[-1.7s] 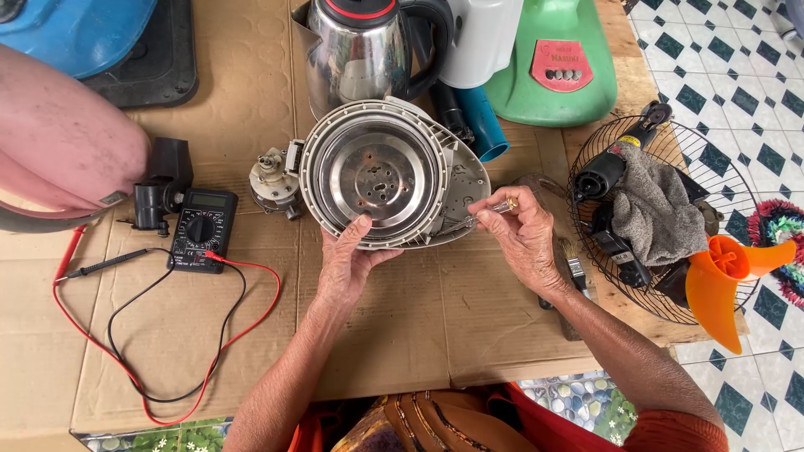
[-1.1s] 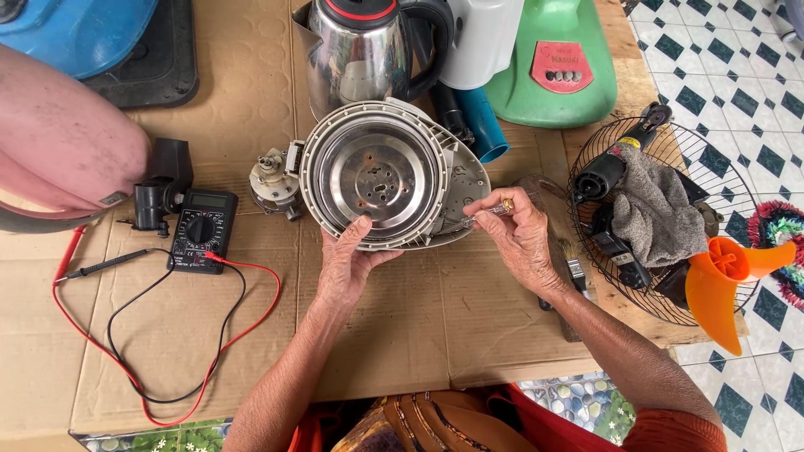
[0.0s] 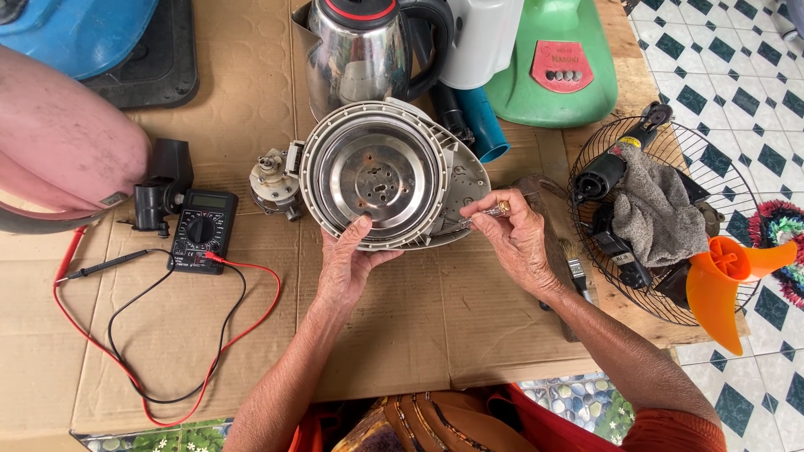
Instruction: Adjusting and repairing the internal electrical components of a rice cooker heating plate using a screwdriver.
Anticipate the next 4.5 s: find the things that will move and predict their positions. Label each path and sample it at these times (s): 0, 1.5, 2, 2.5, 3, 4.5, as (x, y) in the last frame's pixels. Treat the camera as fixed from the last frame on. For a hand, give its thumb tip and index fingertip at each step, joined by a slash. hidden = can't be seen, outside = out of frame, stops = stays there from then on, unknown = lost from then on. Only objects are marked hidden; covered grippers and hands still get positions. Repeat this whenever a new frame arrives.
slim silver screwdriver: (481, 215) (454, 237) (453, 236) (454, 240) (458, 242) (460, 246)
right hand: (474, 214)/(482, 206) (460, 241)/(459, 240) (463, 248)/(456, 246) (465, 250)/(460, 246) stops

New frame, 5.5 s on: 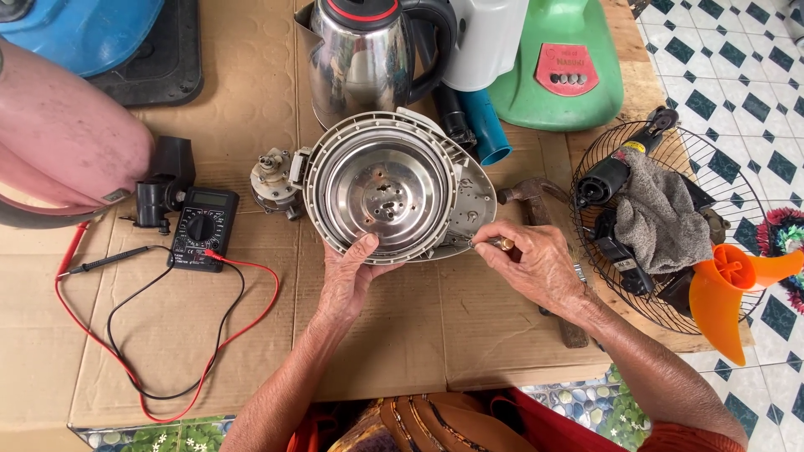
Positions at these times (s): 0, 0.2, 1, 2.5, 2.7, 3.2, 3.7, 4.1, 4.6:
round cooker housing with metal heating plate: (392, 187) (393, 186) (415, 181) (367, 175) (408, 188) (408, 191) (400, 184) stops
slim silver screwdriver: (486, 242) (505, 247) stops
left hand: (374, 233)/(348, 209) (376, 237)/(344, 209) (402, 237)/(329, 175) (353, 238)/(294, 194) (380, 244)/(345, 213) (380, 227)/(367, 223) (374, 215)/(356, 217) (370, 219)/(356, 217) (372, 226)/(359, 213)
right hand: (481, 244)/(478, 242) (497, 251)/(495, 250) (501, 262)/(506, 233) (472, 235)/(475, 239) (531, 233)/(527, 232) (527, 230)/(525, 227) (505, 241)/(501, 235) (489, 248)/(488, 239) (463, 251)/(458, 249)

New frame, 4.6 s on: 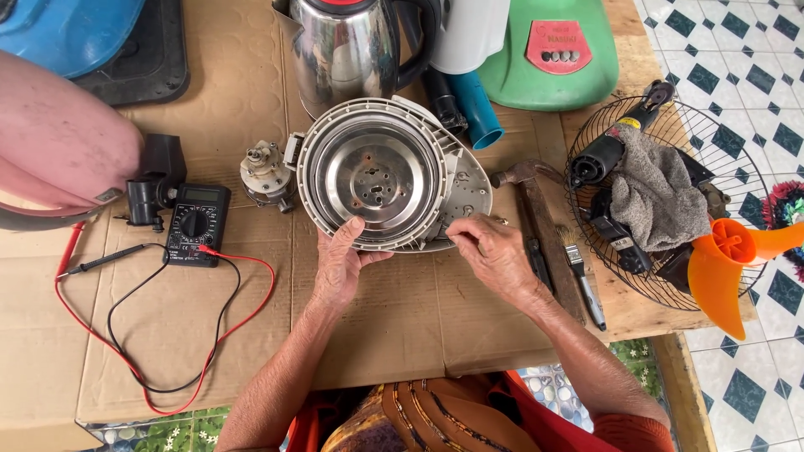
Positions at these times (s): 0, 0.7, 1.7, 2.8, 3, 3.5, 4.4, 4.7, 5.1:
round cooker housing with metal heating plate: (386, 175) (385, 175) (386, 177) (391, 178) (388, 175) (403, 184) (436, 233) (433, 231) (434, 192)
left hand: (359, 212)/(347, 199) (359, 212)/(344, 195) (363, 218)/(342, 204) (360, 216)/(346, 201) (351, 204)/(334, 188) (372, 165)/(333, 138) (426, 198)/(406, 161) (435, 184)/(413, 133) (452, 152)/(426, 123)
right hand: (453, 234)/(448, 232) (436, 232)/(437, 234) (436, 241)/(448, 224) (513, 234)/(525, 225) (537, 228)/(552, 221) (521, 224)/(534, 219) (506, 202)/(512, 193) (524, 194)/(527, 185) (547, 179)/(563, 170)

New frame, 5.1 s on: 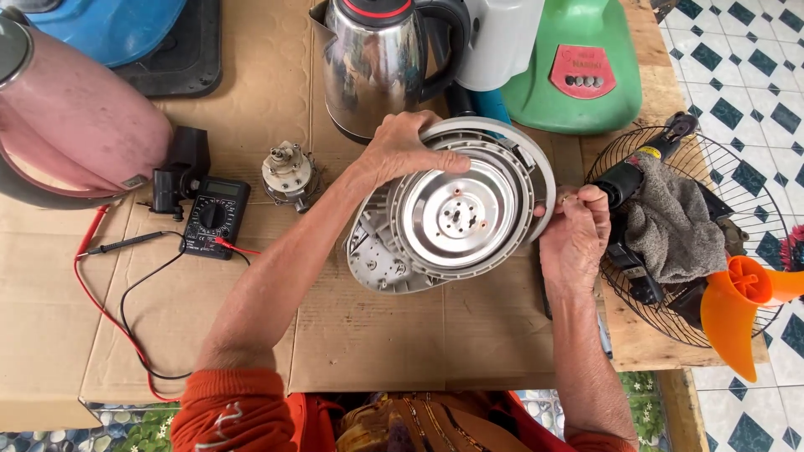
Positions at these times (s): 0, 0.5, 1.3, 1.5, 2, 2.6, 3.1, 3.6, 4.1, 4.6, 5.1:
round cooker housing with metal heating plate: (450, 205) (463, 212) (461, 214) (461, 215) (468, 186) (462, 200) (446, 203) (449, 208) (440, 201) (433, 205) (433, 205)
left hand: (472, 167)/(447, 137) (496, 162)/(474, 152) (377, 216)/(373, 211) (375, 214)/(372, 215) (384, 195)/(372, 190) (381, 210)/(381, 176) (377, 220)/(378, 188) (376, 237)/(369, 206) (358, 220)/(369, 222) (373, 247)/(372, 244) (350, 223)/(350, 224)
right hand: (564, 200)/(581, 193) (576, 215)/(588, 211) (567, 215)/(576, 209) (570, 218)/(577, 212) (583, 185)/(601, 181) (569, 216)/(580, 211) (451, 210)/(456, 198) (388, 210)/(387, 197) (374, 218)/(372, 218) (374, 248)/(366, 252) (522, 210)/(527, 207)

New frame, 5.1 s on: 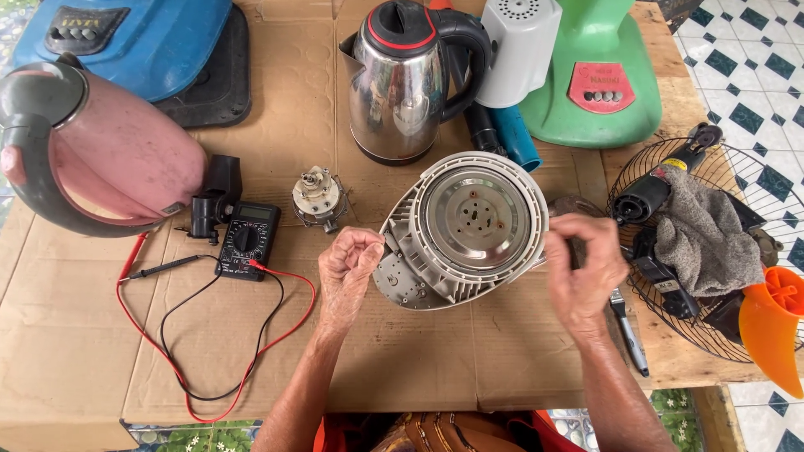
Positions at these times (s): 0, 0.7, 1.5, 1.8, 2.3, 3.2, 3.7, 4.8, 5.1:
slim silver screwdriver: (539, 262) (525, 290) (510, 318) (461, 277) (423, 255) (417, 252) stops
right hand: (552, 228)/(558, 225) (524, 284)/(536, 264) (526, 326)/(520, 315) (471, 284)/(466, 274) (433, 256)/(432, 251) (433, 253)/(435, 247) (434, 251)/(435, 245) (432, 244)/(436, 242) (430, 243)/(438, 242)

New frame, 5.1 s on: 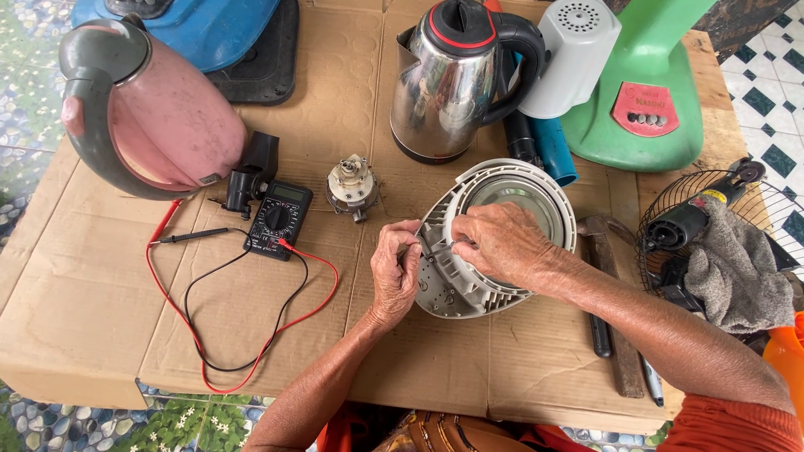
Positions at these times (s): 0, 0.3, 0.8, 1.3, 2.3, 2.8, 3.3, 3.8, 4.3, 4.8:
right hand: (458, 245)/(466, 245) (459, 239)/(466, 240) (454, 248)/(464, 245) (452, 258)/(453, 250) (442, 245)/(462, 246) (423, 251)/(429, 250) (450, 248)/(464, 256) (447, 233)/(453, 234) (457, 250)/(455, 244) (449, 246)/(448, 242)

